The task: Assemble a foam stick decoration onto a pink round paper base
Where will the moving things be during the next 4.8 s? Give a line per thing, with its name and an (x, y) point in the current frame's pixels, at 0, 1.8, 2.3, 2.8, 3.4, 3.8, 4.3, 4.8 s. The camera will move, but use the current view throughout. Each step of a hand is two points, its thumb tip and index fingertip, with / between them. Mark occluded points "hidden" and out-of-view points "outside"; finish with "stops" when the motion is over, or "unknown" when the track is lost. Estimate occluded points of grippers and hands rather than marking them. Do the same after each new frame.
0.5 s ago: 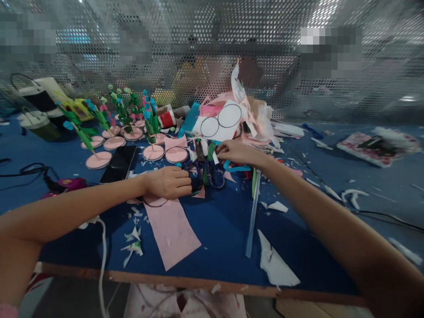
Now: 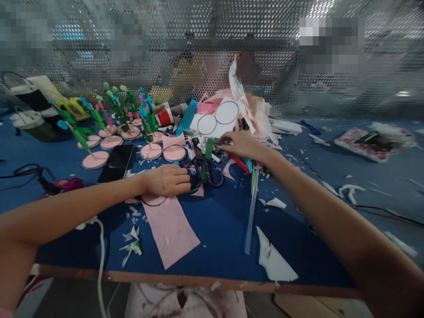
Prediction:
white foam sheet with two circles: (217, 119) (252, 64) (250, 74) (236, 96) (205, 84) (189, 92) (182, 65) (190, 74)
small blue foam flower: (176, 163) (175, 164) (172, 138) (168, 109) (185, 99) (178, 101) (163, 73) (175, 81)
left hand: (189, 188)/(184, 187) (189, 193)/(185, 190) (190, 184)/(184, 180) (168, 119)/(170, 107) (182, 101)/(183, 95) (177, 103)/(173, 94) (165, 76)/(162, 68) (179, 83)/(173, 70)
right hand: (220, 145)/(220, 142) (289, 91)/(269, 104) (279, 98)/(261, 103) (265, 109)/(263, 103) (258, 124)/(259, 110) (228, 159)/(230, 154) (226, 155)/(230, 151) (227, 150)/(230, 146)

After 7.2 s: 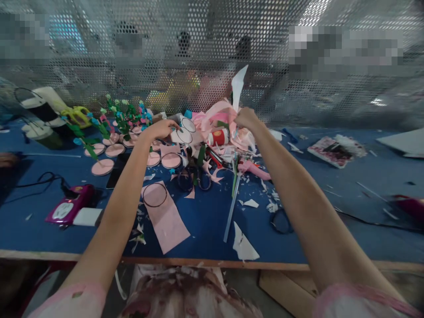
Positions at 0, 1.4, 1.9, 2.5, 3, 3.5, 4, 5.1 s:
white foam sheet with two circles: (185, 131) (176, 95) (186, 90) (193, 97) (188, 102) (186, 116) (185, 114) (179, 100)
small blue foam flower: hidden hidden hidden (179, 102) (179, 105) (176, 123) (172, 118) (167, 107)
large pink paper sheet: (219, 113) hidden hidden (185, 134) (203, 126) (204, 126) (209, 121) hidden
clear plastic bag: (238, 87) hidden hidden (241, 121) stops
left hand: (171, 132)/(181, 129) (168, 108)/(174, 104) (168, 112)/(179, 102) (170, 111)/(183, 106) (172, 111)/(181, 109) (175, 124)/(182, 124) (173, 120)/(179, 119) (169, 108)/(175, 104)

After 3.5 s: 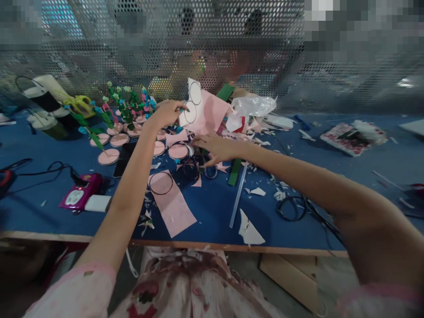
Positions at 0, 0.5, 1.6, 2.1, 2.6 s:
white foam sheet with two circles: (192, 102) (190, 100) (184, 84) (189, 91) (189, 91)
small blue foam flower: (182, 110) (177, 105) (172, 93) (176, 97) (176, 99)
large pink paper sheet: (211, 113) (215, 107) hidden (216, 106) (216, 106)
left hand: (180, 111)/(188, 112) (178, 107)/(184, 106) (174, 93)/(180, 89) (180, 99)/(185, 98) (179, 100)/(184, 101)
right hand: (203, 165)/(189, 142) (223, 129)/(222, 126) unknown

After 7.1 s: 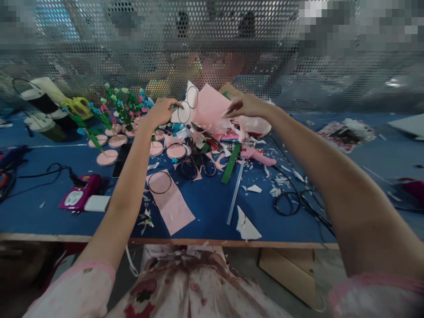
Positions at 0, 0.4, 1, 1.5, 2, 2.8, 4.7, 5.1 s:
white foam sheet with two circles: (188, 104) (181, 88) (190, 92) (197, 102) (203, 104) (200, 103) (211, 97) (200, 130)
small blue foam flower: (174, 108) (169, 95) (197, 106) (191, 103) (196, 103) (195, 106) hidden hidden
large pink paper sheet: (212, 108) (237, 103) stops
left hand: (178, 108)/(182, 111) (173, 96)/(179, 95) (197, 106)/(193, 95) (191, 106)/(192, 100) (194, 107)/(197, 102) (194, 108)/(196, 101) (192, 115)/(195, 96) (189, 134)/(188, 119)
right hand: (223, 119)/(226, 117) (220, 131)/(218, 122) (203, 140)/(197, 128) (204, 138)/(203, 130) (190, 152)/(181, 140) (205, 161)/(206, 146) (221, 157)/(216, 160) (223, 161)/(218, 163)

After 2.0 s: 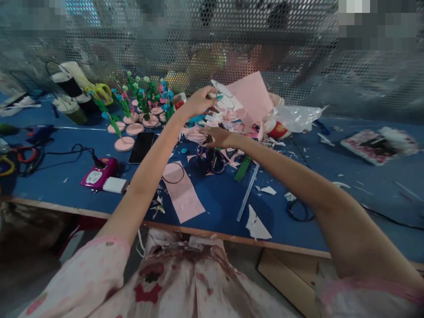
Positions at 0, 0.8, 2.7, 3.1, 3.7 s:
white foam sheet with two circles: (226, 97) (223, 96) (236, 90) (219, 124) (227, 116)
small blue foam flower: (219, 95) (217, 99) hidden hidden (221, 145)
thin wooden stick: hidden hidden (243, 138) (249, 141) (230, 160)
left hand: (216, 100)/(220, 95) (217, 100)/(219, 93) (214, 107)/(219, 88) (207, 127)/(207, 112) (227, 147)/(219, 146)
right hand: (205, 146)/(197, 134) (220, 157)/(223, 142) (238, 154)/(231, 157) (240, 158)/(234, 160) (221, 165)/(222, 169)

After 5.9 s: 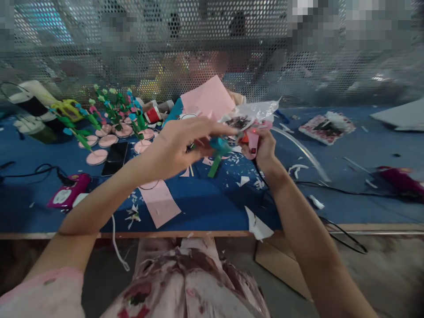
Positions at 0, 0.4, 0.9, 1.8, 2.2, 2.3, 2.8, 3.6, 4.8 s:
small blue foam flower: (220, 146) (207, 135) (199, 130) (181, 143) (179, 143) (178, 143) (178, 146) (174, 142) (181, 148)
pink glue gun: (254, 136) (244, 142) (255, 138) (228, 153) (228, 152) (227, 152) (226, 151) (226, 150) (219, 159)
left hand: (220, 146)/(222, 135) (196, 144)/(200, 142) (198, 133)/(203, 131) (182, 145)/(185, 141) (181, 145)/(179, 141) (179, 144)/(180, 139) (179, 148)/(176, 142) (176, 145)/(175, 138) (184, 151)/(183, 145)
right hand: (254, 125)/(239, 139) (240, 136)/(232, 145) (254, 129)/(246, 133) (222, 153)/(219, 155) (223, 151)/(217, 156) (224, 150)/(217, 157) (215, 150)/(217, 155) (215, 149)/(216, 156) (202, 162)/(211, 168)

